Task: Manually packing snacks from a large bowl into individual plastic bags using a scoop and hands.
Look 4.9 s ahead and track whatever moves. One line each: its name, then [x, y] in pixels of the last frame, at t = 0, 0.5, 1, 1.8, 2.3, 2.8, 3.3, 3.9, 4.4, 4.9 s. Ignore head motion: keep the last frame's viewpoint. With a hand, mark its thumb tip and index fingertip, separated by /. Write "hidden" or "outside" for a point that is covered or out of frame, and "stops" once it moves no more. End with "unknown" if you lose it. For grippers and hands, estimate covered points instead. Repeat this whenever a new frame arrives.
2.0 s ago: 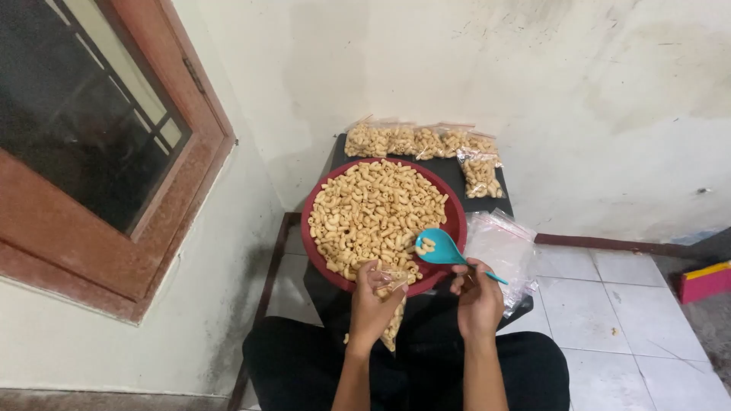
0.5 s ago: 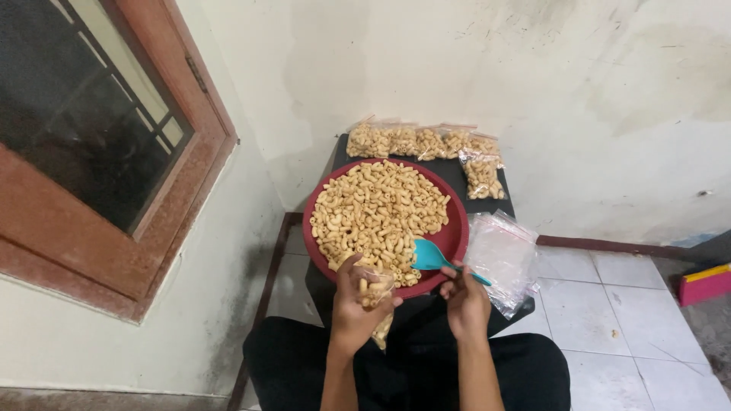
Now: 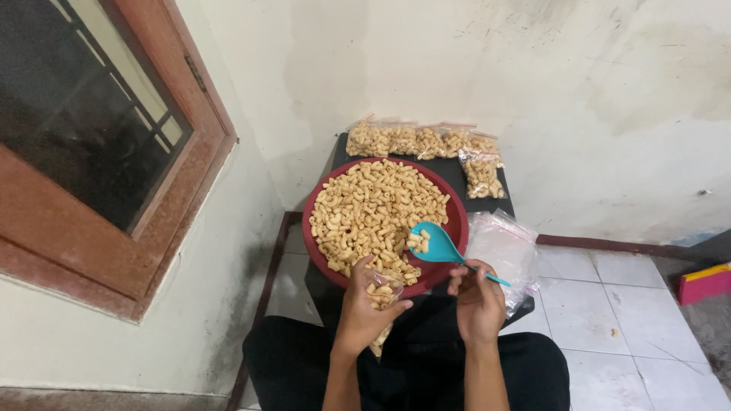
teal plastic scoop: [445, 249] [425, 269] [411, 263] [464, 246] [437, 261] [436, 260] [441, 255] [436, 259] [450, 245] [431, 263]
clear zip bag of snacks: [383, 306] [388, 304] [392, 309] [398, 291] [368, 282] [367, 281] [370, 280] [374, 284] [386, 292] [389, 290]
left hand: [409, 304]/[373, 257] [414, 304]/[379, 257] [417, 313]/[386, 256] [416, 300]/[390, 270] [386, 284]/[354, 257] [386, 283]/[357, 257] [389, 282]/[359, 258] [392, 287]/[360, 254] [405, 295]/[380, 266] [407, 297]/[381, 263]
right hand: [482, 269]/[467, 263] [462, 301]/[447, 298] [401, 314]/[411, 301] [469, 279]/[466, 276] [448, 268]/[442, 271] [474, 264]/[460, 267] [459, 266]/[454, 265] [470, 265]/[456, 266] [491, 274]/[473, 268] [462, 297]/[447, 291]

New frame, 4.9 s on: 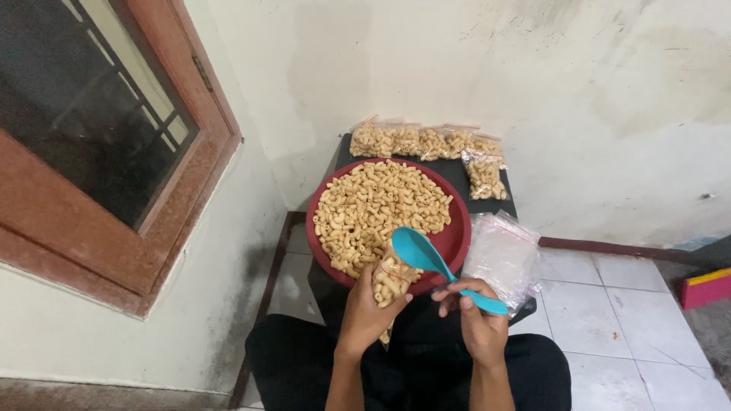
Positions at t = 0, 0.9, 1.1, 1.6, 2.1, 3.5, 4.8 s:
teal plastic scoop: [434, 261] [430, 266] [433, 266] [449, 250] [451, 251] [444, 251] [434, 254]
clear zip bag of snacks: [392, 289] [375, 284] [376, 283] [381, 286] stops
left hand: [410, 296]/[383, 262] [386, 277]/[366, 252] [387, 278]/[368, 253] [396, 283]/[379, 259] [403, 288]/[382, 270] [388, 280]/[371, 254] [402, 292]/[378, 258]
right hand: [464, 296]/[449, 289] [446, 267]/[435, 271] [465, 264]/[448, 268] [488, 266]/[471, 264] [487, 286]/[472, 279] [476, 265]/[462, 262] [467, 299]/[451, 288]

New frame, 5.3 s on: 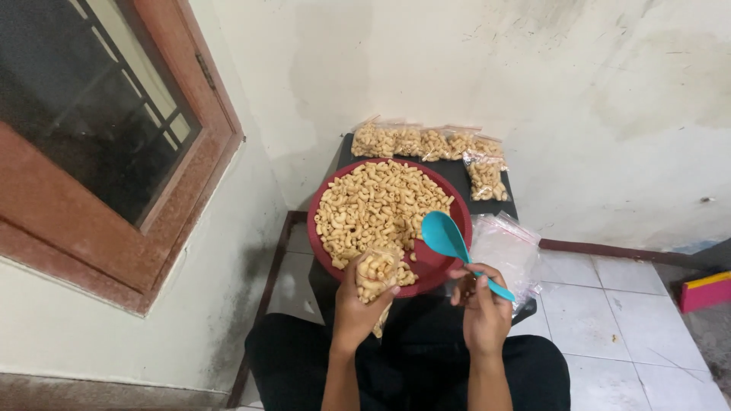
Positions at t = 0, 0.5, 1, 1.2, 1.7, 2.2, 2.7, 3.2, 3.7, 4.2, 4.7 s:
teal plastic scoop: [456, 245] [430, 258] [427, 261] [428, 260] [447, 245] [425, 259] [440, 254] [421, 262] [437, 256] [434, 252] [447, 249]
left hand: [395, 289]/[370, 253] [394, 284]/[367, 252] [393, 284]/[364, 252] [392, 282]/[364, 253] [398, 288]/[373, 259] [401, 289]/[374, 256] [384, 277]/[359, 251] [386, 279]/[362, 252] [386, 279]/[363, 251] [401, 289]/[376, 260] [394, 285]/[372, 257]
right hand: [483, 277]/[468, 269] [437, 269]/[431, 263] [453, 266]/[437, 264] [460, 267]/[446, 265] [480, 268]/[467, 259] [453, 294]/[437, 281] [450, 273]/[442, 267] [439, 267]/[428, 266] [467, 266]/[452, 261] [464, 289]/[448, 273] [464, 273]/[454, 264]

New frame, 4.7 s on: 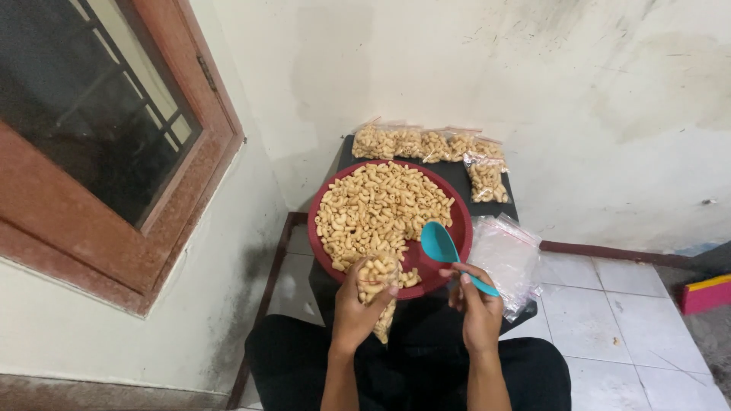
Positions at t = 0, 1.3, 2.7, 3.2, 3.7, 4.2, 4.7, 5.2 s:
teal plastic scoop: [448, 251] [434, 256] [415, 273] [447, 263] [430, 268] [424, 266] [427, 260] [440, 251]
left hand: [394, 287]/[372, 258] [406, 295]/[382, 266] [405, 299]/[382, 265] [388, 290]/[366, 263] [390, 287]/[367, 263] [388, 289]/[366, 263] [398, 293]/[374, 267] [399, 293]/[374, 265]
right hand: [464, 275]/[454, 266] [468, 289]/[452, 277] [470, 276]/[448, 275] [463, 270]/[455, 269] [466, 270]/[450, 269] [460, 270]/[443, 270] [457, 290]/[441, 280] [491, 280]/[470, 270]

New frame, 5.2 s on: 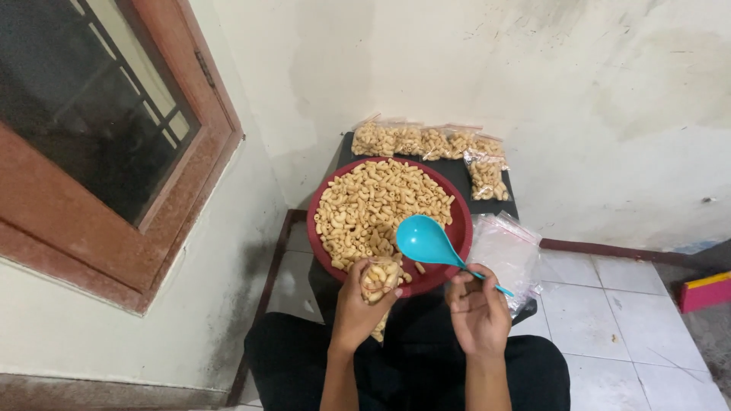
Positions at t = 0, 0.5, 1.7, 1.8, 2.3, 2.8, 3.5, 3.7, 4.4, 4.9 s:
teal plastic scoop: [441, 249] [425, 255] [424, 271] [423, 271] [447, 250] [424, 260] [436, 249] [441, 245] [414, 272] [445, 260]
left hand: [399, 291]/[374, 262] [403, 294]/[378, 263] [386, 284]/[362, 259] [387, 284]/[364, 259] [394, 288]/[369, 261] [403, 293]/[378, 261] [403, 295]/[377, 262] [403, 295]/[376, 261] [409, 302]/[383, 260] [398, 289]/[375, 262]
right hand: [492, 278]/[471, 268] [480, 278]/[457, 267] [457, 269]/[439, 272] [459, 269]/[442, 270] [487, 270]/[471, 262] [457, 293]/[439, 282] [481, 284]/[460, 270] [486, 274]/[466, 261] [467, 273]/[448, 272] [470, 270]/[459, 266]

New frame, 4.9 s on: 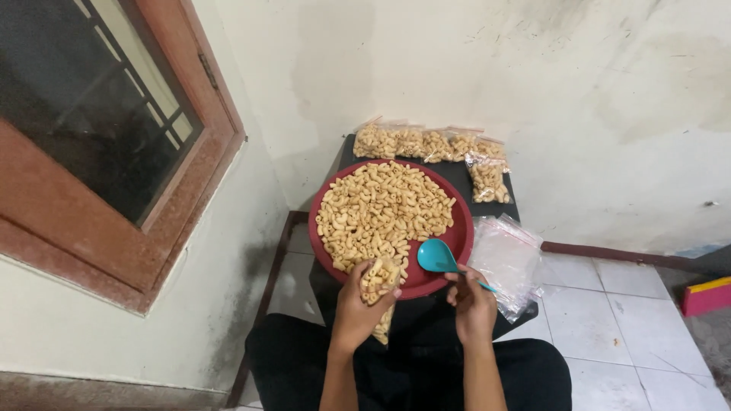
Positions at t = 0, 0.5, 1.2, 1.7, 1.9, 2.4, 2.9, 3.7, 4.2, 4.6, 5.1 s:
clear zip bag of snacks: [380, 293] [388, 292] [397, 291] [397, 301] [397, 300] [398, 301] [399, 303] [403, 309] stops
left hand: [398, 291]/[375, 263] [402, 286]/[380, 269] [409, 286]/[377, 257] [392, 277]/[379, 262] [389, 275]/[382, 264] [389, 277]/[389, 275] [390, 276]/[392, 275] [403, 283]/[404, 283] [398, 278]/[400, 276] [404, 281]/[403, 286] [401, 284]/[407, 286]
right hand: [470, 272]/[459, 267] [478, 274]/[484, 267] [399, 303]/[407, 266] [401, 286]/[399, 271] [403, 283]/[398, 282] [406, 278]/[400, 277] [405, 277]/[397, 284] [409, 281]/[406, 279] [414, 274]/[409, 291] [414, 276]/[411, 298] [410, 279]/[407, 294]

